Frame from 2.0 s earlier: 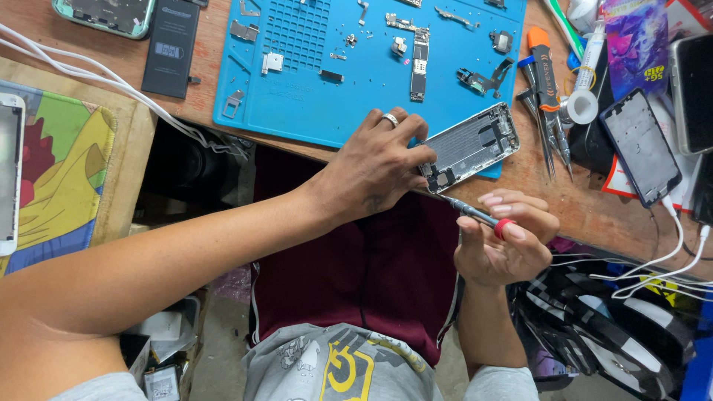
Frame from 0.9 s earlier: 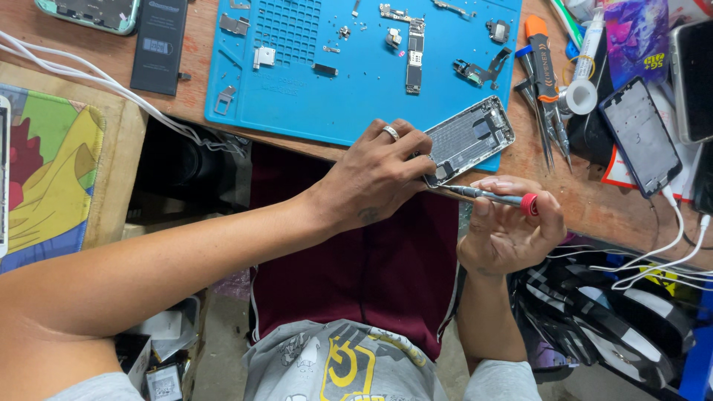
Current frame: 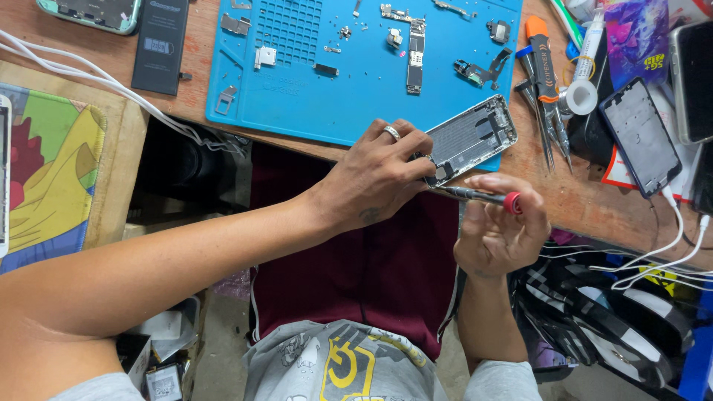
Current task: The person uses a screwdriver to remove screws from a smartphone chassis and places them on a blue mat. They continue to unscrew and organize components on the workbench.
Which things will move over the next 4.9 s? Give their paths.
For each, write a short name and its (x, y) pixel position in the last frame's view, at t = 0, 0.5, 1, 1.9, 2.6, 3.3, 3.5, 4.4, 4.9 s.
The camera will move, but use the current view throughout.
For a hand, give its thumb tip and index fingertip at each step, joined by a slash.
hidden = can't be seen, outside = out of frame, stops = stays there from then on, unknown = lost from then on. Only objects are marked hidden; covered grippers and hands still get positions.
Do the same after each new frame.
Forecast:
precision screwdriver with red cap: (477, 195) (493, 199) (507, 200) (535, 170) (532, 175) (501, 180) (471, 190) (470, 177) (478, 174)
left hand: (424, 192)/(428, 173) (429, 194)/(429, 173) (434, 183)/(431, 175) (363, 87)/(369, 90) (413, 178)/(428, 147) (419, 195)/(432, 156) (420, 191)/(428, 159) (420, 189)/(431, 163) (420, 193)/(440, 167)
right hand: (474, 200)/(529, 189) (491, 202)/(550, 196) (506, 205)/(581, 205) (541, 172)/(604, 166) (540, 176)/(606, 171) (472, 179)/(493, 146) (435, 199)/(446, 159) (433, 198)/(445, 165) (439, 191)/(447, 163)

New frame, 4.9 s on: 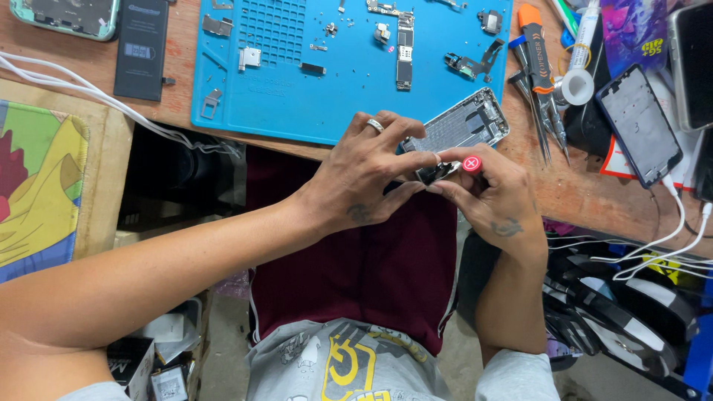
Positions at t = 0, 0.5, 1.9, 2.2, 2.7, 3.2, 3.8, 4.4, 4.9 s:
precision screwdriver with red cap: (472, 167) (476, 167) (395, 104) (394, 105) (389, 102) (395, 104) (396, 97) (472, 97) (486, 166)
open silver smartphone chassis: (457, 134) (457, 134) (475, 115) (475, 115) (475, 115) (475, 115) (475, 115) (439, 140) (459, 131)
small black phone speaker module: (439, 170) (441, 170) (364, 90) (367, 83) (369, 72) stops
left hand: (414, 188)/(433, 161) (415, 185)/(428, 167) (411, 240)/(415, 233) (412, 239)/(414, 231) (412, 238)/(416, 230) (412, 237)/(417, 227) (412, 225)/(417, 217) (406, 200)/(412, 186) (409, 176)/(419, 131)
right hand: (433, 186)/(441, 156) (431, 176)/(443, 161) (366, 116)/(371, 86) (370, 106)/(376, 83) (372, 96)/(376, 78) (376, 97)/(379, 75) (375, 98)/(378, 70) (440, 90)/(448, 65) (456, 168)/(460, 143)

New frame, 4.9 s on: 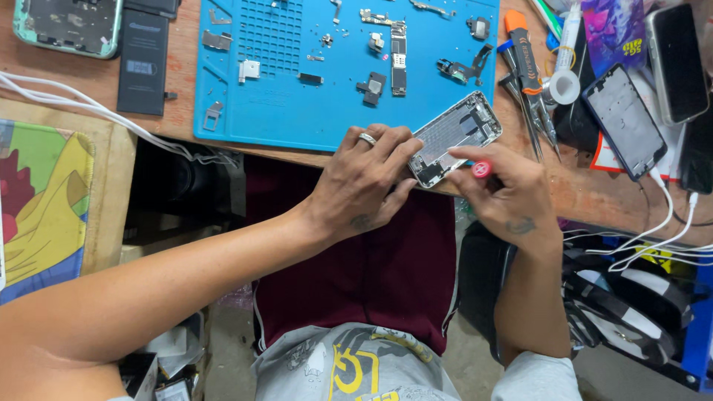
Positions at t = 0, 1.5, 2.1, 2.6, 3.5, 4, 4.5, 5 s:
precision screwdriver with red cap: (482, 172) (565, 180) (563, 170) (489, 156) (480, 164) (476, 165) (482, 158) (473, 152)
open silver smartphone chassis: (455, 139) (461, 127) stops
left hand: (408, 185)/(416, 141) (426, 174)/(423, 152) (427, 175)/(426, 133) (436, 183)/(428, 144) stops
right hand: (453, 175)/(456, 151) (566, 162)/(545, 164) (533, 155)/(571, 149) (450, 157)/(556, 133) (448, 159)/(530, 142) (445, 161)/(528, 141) (450, 159)/(546, 134) (444, 160)/(520, 140)

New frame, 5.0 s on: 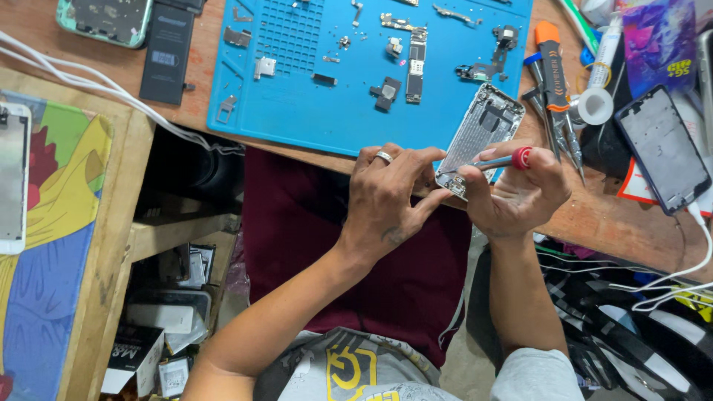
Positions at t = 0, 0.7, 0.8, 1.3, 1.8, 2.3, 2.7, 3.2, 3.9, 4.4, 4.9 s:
precision screwdriver with red cap: (490, 165) (495, 160) (501, 162) (516, 166) (531, 159) (532, 162) (538, 161) (515, 170) (493, 182) (488, 188) (486, 186)
left hand: (449, 196)/(441, 157) (447, 194)/(438, 155) (451, 196)/(440, 156) (448, 178)/(444, 172) (313, 125)/(308, 122) (299, 128)/(300, 121) (296, 124)/(299, 110) (382, 164)/(383, 146) (443, 192)/(441, 172) stops
right hand: (461, 171)/(539, 155) (484, 165)/(559, 143) (490, 165)/(566, 144) (504, 171)/(592, 152) (521, 165)/(610, 154) (522, 167)/(612, 158) (527, 165)/(616, 156) (499, 178)/(575, 163) (469, 189)/(538, 180) (467, 191)/(526, 182) (475, 189)/(525, 177)

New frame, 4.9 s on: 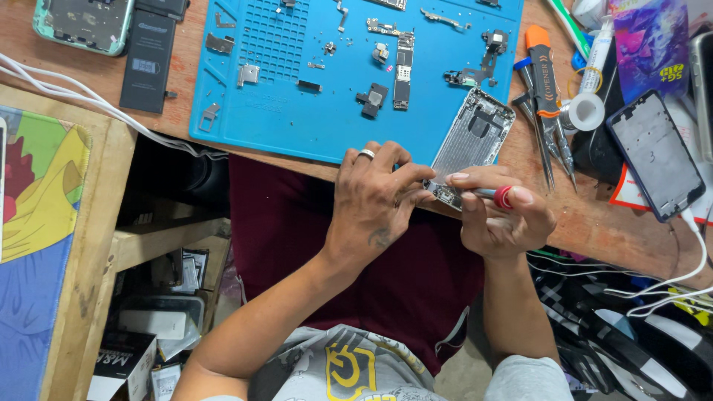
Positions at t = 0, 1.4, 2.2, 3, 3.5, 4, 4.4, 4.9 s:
precision screwdriver with red cap: (477, 192) (485, 182) (481, 191) (480, 204) (503, 195) (517, 195) stops
open silver smartphone chassis: (471, 146) (471, 145) (472, 146) (483, 164) (489, 155) (489, 157) (479, 158) (479, 158)
left hand: (433, 192)/(430, 175) (432, 192)/(429, 175) (434, 194)/(431, 175) (448, 216)/(451, 188) (455, 215)/(454, 181) (452, 198)/(448, 190) (340, 140)/(336, 128) (312, 136)/(310, 128)
right hand: (466, 194)/(515, 183) (476, 188)/(530, 174) (470, 199)/(525, 190) (465, 213)/(525, 200) (483, 198)/(555, 193) (495, 200)/(578, 193) (513, 200)/(594, 191) (510, 197)/(592, 188)

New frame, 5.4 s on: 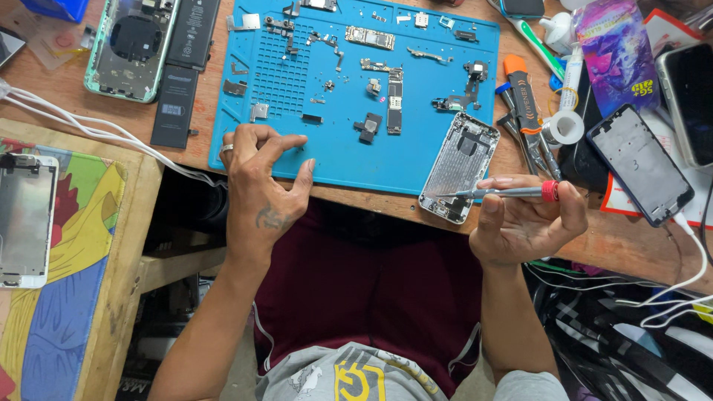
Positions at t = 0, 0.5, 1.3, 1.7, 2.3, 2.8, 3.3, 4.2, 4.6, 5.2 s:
precision screwdriver with red cap: (501, 193) (501, 190) (474, 200) (472, 207) (468, 215) (464, 214) (461, 222) (466, 212) (471, 207) (485, 206)
open silver smartphone chassis: (459, 168) (459, 168) (459, 168) (462, 163) (467, 161) (449, 154) stops
left hand: (314, 168)/(303, 144) (316, 167)/(309, 150) (413, 207)/(411, 188) (431, 217)/(430, 195) (423, 210)/(429, 197) (426, 213)/(427, 197) (423, 208)/(427, 198) (425, 206)/(427, 196) (428, 213)/(426, 194) (431, 212)/(427, 197)
right hand: (491, 199)/(561, 185) (491, 196)/(562, 181) (457, 205)/(512, 193) (454, 210)/(510, 202) (456, 214)/(500, 210) (447, 213)/(494, 213) (452, 226)/(490, 227) (460, 214)/(500, 208) (467, 209)/(519, 199) (477, 207)/(539, 204)

